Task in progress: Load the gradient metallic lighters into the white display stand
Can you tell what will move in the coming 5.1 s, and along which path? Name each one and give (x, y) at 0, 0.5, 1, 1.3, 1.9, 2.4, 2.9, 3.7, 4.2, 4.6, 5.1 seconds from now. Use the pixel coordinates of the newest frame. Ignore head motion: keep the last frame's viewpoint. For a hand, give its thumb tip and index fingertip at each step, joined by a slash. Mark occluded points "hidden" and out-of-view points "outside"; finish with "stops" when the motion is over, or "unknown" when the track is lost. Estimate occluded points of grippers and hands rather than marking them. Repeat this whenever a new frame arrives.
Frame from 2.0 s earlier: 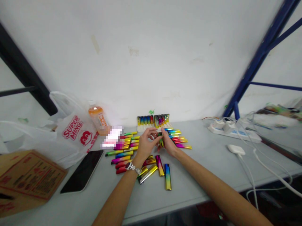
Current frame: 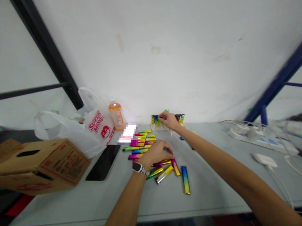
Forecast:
silver-gold gradient lighter: hidden hidden hidden hidden hidden hidden hidden (165, 137) (175, 141) (178, 140) (170, 131)
blue-gold gradient lighter: (186, 180) (186, 180) (186, 180) (188, 183) (177, 159) (177, 163) (181, 157) stops
magenta-gold gradient lighter: (176, 167) (175, 166) (176, 160) (174, 150) (165, 143) hidden hidden hidden hidden hidden hidden
silver-gold gradient lighter: (164, 175) (164, 175) (164, 175) (164, 175) (170, 168) (169, 174) stops
green-gold gradient lighter: (155, 173) (155, 173) (155, 173) (155, 173) (163, 156) (161, 168) (168, 165) stops
red-gold gradient lighter: hidden hidden hidden hidden (138, 168) hidden hidden hidden hidden hidden (157, 160)
left hand: (176, 158)/(173, 155) (177, 164)/(175, 156) (168, 156)/(173, 152) (167, 146)/(171, 143) (168, 155)/(161, 144) (157, 152)/(151, 141) (156, 138)/(157, 136) (168, 136)/(168, 135) (166, 137)/(166, 139) (163, 139)/(163, 140) (153, 145)/(160, 141)
right hand: (160, 119)/(158, 118) (156, 118)/(154, 118) (159, 123)/(158, 114) (172, 148)/(170, 139) (165, 136)/(167, 133) (151, 141)/(149, 135) (165, 139)/(164, 136) (166, 143)/(167, 141) (175, 132)/(175, 146) (177, 133)/(176, 144) (165, 131)/(166, 130)

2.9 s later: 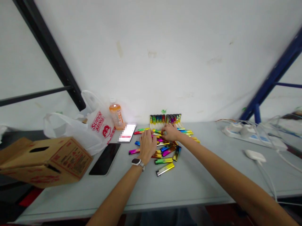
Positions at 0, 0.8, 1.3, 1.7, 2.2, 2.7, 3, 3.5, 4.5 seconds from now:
silver-gold gradient lighter: hidden (161, 135) (170, 138) (173, 138) (166, 130) (158, 119) stops
left hand: (153, 136)/(155, 134) (164, 134)/(164, 133) (161, 135)/(162, 137) (159, 137)/(160, 138) (150, 143)/(157, 139) (154, 145)/(159, 142) (157, 139)/(160, 136) (156, 133)/(155, 127) (160, 136)/(159, 142)
right hand: (162, 137)/(162, 134) (161, 140)/(163, 138) (170, 131)/(170, 143) (172, 132)/(171, 141) (161, 130)/(162, 129) (157, 118)/(156, 118) (157, 118)/(156, 118) (156, 120)/(156, 115) unknown

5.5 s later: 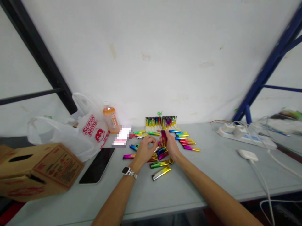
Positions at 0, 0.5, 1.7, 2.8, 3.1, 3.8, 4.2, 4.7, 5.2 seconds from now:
magenta-gold gradient lighter: (164, 136) (159, 125) (156, 121) stops
gold gradient metallic lighter: (154, 134) (156, 133) (156, 133) (165, 135) (165, 139) (167, 138) (163, 136) (163, 128) (160, 119)
left hand: (157, 141)/(156, 146) (154, 137)/(156, 135) (154, 134)/(157, 133) (162, 143)/(160, 145) (157, 139)/(156, 144) (156, 140)/(156, 143) (149, 145)/(152, 141) (153, 142)/(156, 139) (157, 138)/(156, 137)
right hand: (165, 130)/(157, 133) (159, 123)/(157, 120) (158, 119)/(156, 121) (160, 134)/(160, 135) (163, 133)/(162, 141) (165, 136)/(167, 143) (163, 132)/(159, 134) (159, 130)/(160, 128) (160, 119)/(159, 118)

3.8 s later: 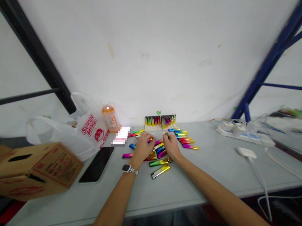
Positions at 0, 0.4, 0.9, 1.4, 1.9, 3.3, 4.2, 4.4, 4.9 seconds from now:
gold gradient metallic lighter: (167, 137) (162, 135) (162, 127) (160, 119) stops
magenta-gold gradient lighter: hidden (151, 139) (153, 137) (153, 135) (152, 133) hidden (167, 134) (163, 133) (163, 119)
left hand: (155, 139)/(155, 142) (148, 144)/(151, 140) (153, 141)/(155, 138) (157, 137)/(155, 136) (155, 136)/(154, 131) (154, 134)/(154, 137) (158, 137)/(157, 142) (159, 144)/(159, 144) (157, 144)/(159, 142)
right hand: (164, 135)/(166, 142) (162, 131)/(158, 133) (158, 129)/(159, 127) (159, 118)/(158, 117) (159, 119)/(159, 118) unknown

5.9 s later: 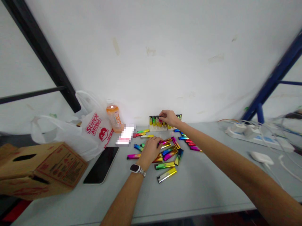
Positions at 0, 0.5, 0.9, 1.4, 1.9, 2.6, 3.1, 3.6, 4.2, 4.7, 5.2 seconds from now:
magenta-gold gradient lighter: (163, 120) (159, 122) (159, 122) (159, 123) (158, 125) (154, 120) (159, 127) (154, 136) (160, 119) (158, 123) (158, 122)
right hand: (160, 118)/(159, 118) (158, 120)/(157, 119) (160, 120)/(156, 120) (160, 119)/(157, 119) (163, 127)/(162, 127) (156, 117)/(156, 122) (159, 121)/(159, 122) (153, 135)/(157, 133) (159, 122)/(158, 118) (157, 120)/(158, 120) (159, 122)/(159, 121)

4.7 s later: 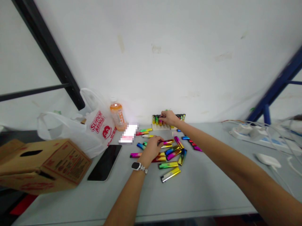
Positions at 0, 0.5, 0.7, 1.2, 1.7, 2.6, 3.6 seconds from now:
magenta-gold gradient lighter: (165, 142) (162, 139) (163, 137) (175, 140) (179, 138) (170, 123) (165, 122)
left hand: (163, 143)/(165, 142) (165, 143)/(164, 141) (166, 138)/(166, 137) (170, 136)/(166, 131) (168, 139)/(167, 140) (167, 145)/(169, 145) (160, 146)/(165, 142)
right hand: (160, 119)/(161, 119) (162, 121)/(162, 120) (161, 122)/(163, 119) (173, 129)/(173, 143) (177, 130)/(175, 142) (167, 125)/(166, 124) (165, 120)/(163, 117)

